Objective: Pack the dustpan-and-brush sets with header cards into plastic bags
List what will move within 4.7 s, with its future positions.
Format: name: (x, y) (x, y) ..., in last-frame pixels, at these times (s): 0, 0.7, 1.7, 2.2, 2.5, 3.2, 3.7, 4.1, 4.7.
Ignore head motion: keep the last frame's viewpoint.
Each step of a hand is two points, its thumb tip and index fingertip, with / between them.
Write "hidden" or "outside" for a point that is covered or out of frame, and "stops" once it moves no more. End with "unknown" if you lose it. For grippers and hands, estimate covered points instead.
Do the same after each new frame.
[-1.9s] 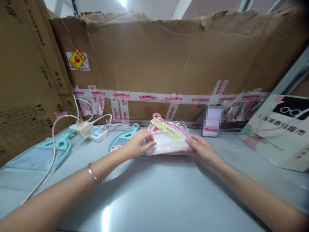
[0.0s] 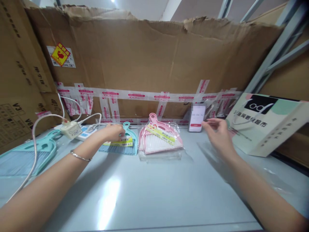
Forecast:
teal dustpan: (121, 140) (119, 141) (103, 146) (108, 152) (113, 184) (128, 158) (141, 147) (141, 145) (143, 149)
teal hand brush: (121, 142) (119, 143) (104, 147) (109, 153) (113, 185) (128, 159) (141, 149) (141, 146) (143, 151)
yellow-green header card: (120, 142) (119, 144) (98, 151) (96, 161) (97, 187) (116, 163) (132, 149) (132, 145) (136, 151)
clear plastic bag: (241, 164) (241, 164) (197, 138) (172, 149) (156, 138) (148, 125) (144, 123) (142, 128) (142, 132)
left hand: (120, 140)/(121, 139) (121, 137)/(113, 133) (98, 139)/(101, 136) (108, 147)/(113, 139) (111, 169)/(116, 162) (126, 152)/(127, 140) (136, 142)/(134, 136) (134, 140)/(132, 139) (136, 139)/(135, 139)
right hand: (202, 124)/(208, 122) (229, 159)/(238, 156) (192, 142)/(189, 136) (160, 143)/(155, 138) (155, 139)/(148, 134) (144, 133)/(140, 136) (149, 140)/(144, 135) (156, 138)/(156, 134) (151, 145)/(155, 139)

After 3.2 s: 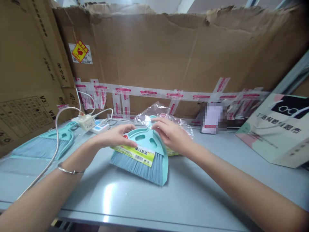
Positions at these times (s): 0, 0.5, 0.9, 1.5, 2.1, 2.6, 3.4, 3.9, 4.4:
teal dustpan: (143, 150) (153, 142) (154, 140) (155, 145) (163, 139) (164, 138) (163, 140) (155, 130) (155, 130)
teal hand brush: (142, 151) (153, 144) (154, 142) (155, 146) (163, 140) (164, 139) (163, 141) (155, 131) (155, 131)
yellow-green header card: (135, 153) (146, 143) (145, 140) (149, 147) (156, 139) (158, 139) (157, 138) (154, 128) (152, 126)
clear plastic bag: (162, 121) (160, 118) (155, 123) (155, 127) (160, 124) (161, 123) (160, 125) (158, 120) (160, 122)
left hand: (139, 146)/(139, 135) (147, 137)/(145, 132) (145, 135)/(143, 134) (148, 134)/(145, 135) (144, 132)/(143, 134) (143, 130)/(144, 136) (149, 139)/(148, 138) (143, 134)/(143, 133) (144, 132)/(144, 133)
right hand: (157, 129)/(152, 131) (162, 135)/(158, 130) (169, 135)/(167, 132) (162, 141)/(166, 136) (171, 136)/(171, 130) (172, 136)/(174, 128) (173, 134)/(174, 128) (175, 147)/(167, 128) (172, 141)/(167, 134)

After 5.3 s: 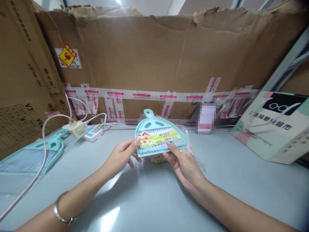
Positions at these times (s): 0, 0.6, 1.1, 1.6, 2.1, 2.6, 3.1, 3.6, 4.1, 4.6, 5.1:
teal dustpan: (159, 135) (158, 139) (157, 137) (149, 136) (146, 140) (145, 136) (145, 132) (143, 134) (121, 138) stops
teal hand brush: (159, 136) (158, 140) (157, 138) (150, 135) (146, 140) (145, 136) (145, 132) (143, 134) (121, 138) stops
yellow-green header card: (158, 137) (157, 140) (157, 138) (149, 134) (148, 140) (145, 139) (144, 137) (141, 140) (119, 141) stops
clear plastic bag: (162, 135) (162, 141) (161, 144) (153, 142) (147, 143) (145, 138) (145, 137) (143, 137) (121, 140) (121, 142) (122, 143)
left hand: (143, 139)/(144, 149) (143, 145)/(138, 163) (147, 171)/(146, 154) (139, 155)/(147, 146) (135, 162)/(149, 156) (133, 142)/(129, 148) (133, 140)/(124, 135) (128, 140)/(126, 140) (110, 141)/(105, 141) (115, 143)/(111, 145) (111, 139)/(104, 140)
right hand: (168, 142)/(168, 135) (163, 146)/(165, 141) (167, 143)/(173, 149) (180, 132)/(173, 132) (163, 147)/(160, 138) (160, 138)/(169, 145) (162, 140)/(169, 131) (161, 148)/(163, 130) (183, 128)/(184, 126) (179, 132)/(178, 133) (171, 143)/(167, 143)

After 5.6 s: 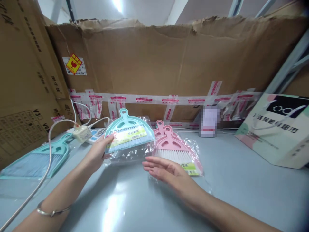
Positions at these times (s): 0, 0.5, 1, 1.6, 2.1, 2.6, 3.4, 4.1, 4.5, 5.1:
teal dustpan: (129, 133) (146, 135) (150, 137) (149, 147) (154, 157) (179, 128) (155, 152) (133, 143) (138, 154) (138, 147)
teal hand brush: (129, 133) (146, 135) (149, 137) (149, 147) (154, 157) (179, 126) (155, 151) (133, 143) (138, 154) (139, 152)
yellow-green header card: (127, 137) (148, 144) (153, 147) (155, 161) (164, 159) (189, 132) (168, 158) (227, 163) (221, 160) (205, 154)
clear plastic bag: (130, 139) (146, 141) (150, 141) (147, 143) (113, 126) (106, 150) (115, 166) stops
left hand: (118, 134)/(117, 135) (132, 145)/(131, 143) (135, 146)/(137, 144) (125, 137)/(130, 135) (79, 125)/(92, 124) (107, 128)/(106, 129) (135, 131)/(132, 134) (116, 127)/(115, 129) (123, 133)/(121, 134) (122, 132)/(124, 133)
right hand: (151, 170)/(144, 158) (158, 151)/(155, 150) (164, 154)/(161, 142) (161, 154)/(159, 149) (168, 152)/(165, 148) (188, 134)/(187, 126) (171, 151)/(165, 148) (217, 149)/(220, 152) (164, 139)/(162, 135) (134, 146)/(135, 141)

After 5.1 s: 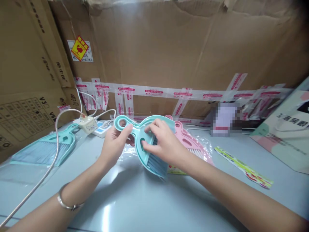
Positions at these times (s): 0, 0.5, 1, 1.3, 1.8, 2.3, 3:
pink dustpan-and-brush set: (188, 147) (188, 147) (188, 147) (188, 147) (188, 147) (188, 147) (182, 151)
teal dustpan: (151, 143) (127, 158) (129, 124) (139, 135) (140, 141) stops
teal hand brush: (150, 148) (162, 159) (174, 119) (174, 115) (151, 119) (136, 124) (132, 119)
yellow-green header card: (178, 170) (178, 170) (178, 170) (178, 170) (178, 170) (178, 170) (184, 169)
clear plastic bag: (193, 153) (193, 153) (193, 153) (193, 153) (193, 153) (193, 153) (186, 160)
left hand: (133, 125)/(134, 127) (125, 135)/(130, 125) (131, 130)/(120, 124) (127, 141)/(128, 143) (143, 136)/(144, 123) (145, 137)/(143, 133) (141, 131)/(137, 127)
right hand: (144, 141)/(145, 136) (158, 145)/(162, 140) (175, 119)/(169, 116) (180, 115)/(172, 112) (168, 128)/(157, 128) (170, 121)/(163, 112) (180, 137)/(180, 140)

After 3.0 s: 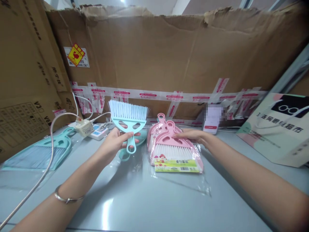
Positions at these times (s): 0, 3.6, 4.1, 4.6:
pink dustpan-and-brush set: (175, 150) (242, 179) (243, 178) (185, 138)
teal hand brush: (128, 121) (167, 146) stops
yellow-green header card: (176, 166) (260, 156) hidden hidden
clear plastic bag: (178, 157) (246, 189) (247, 187) (183, 141)
right hand: (173, 137)/(173, 139) (268, 164)/(266, 164) (222, 139)/(227, 143) (204, 113)/(203, 114)

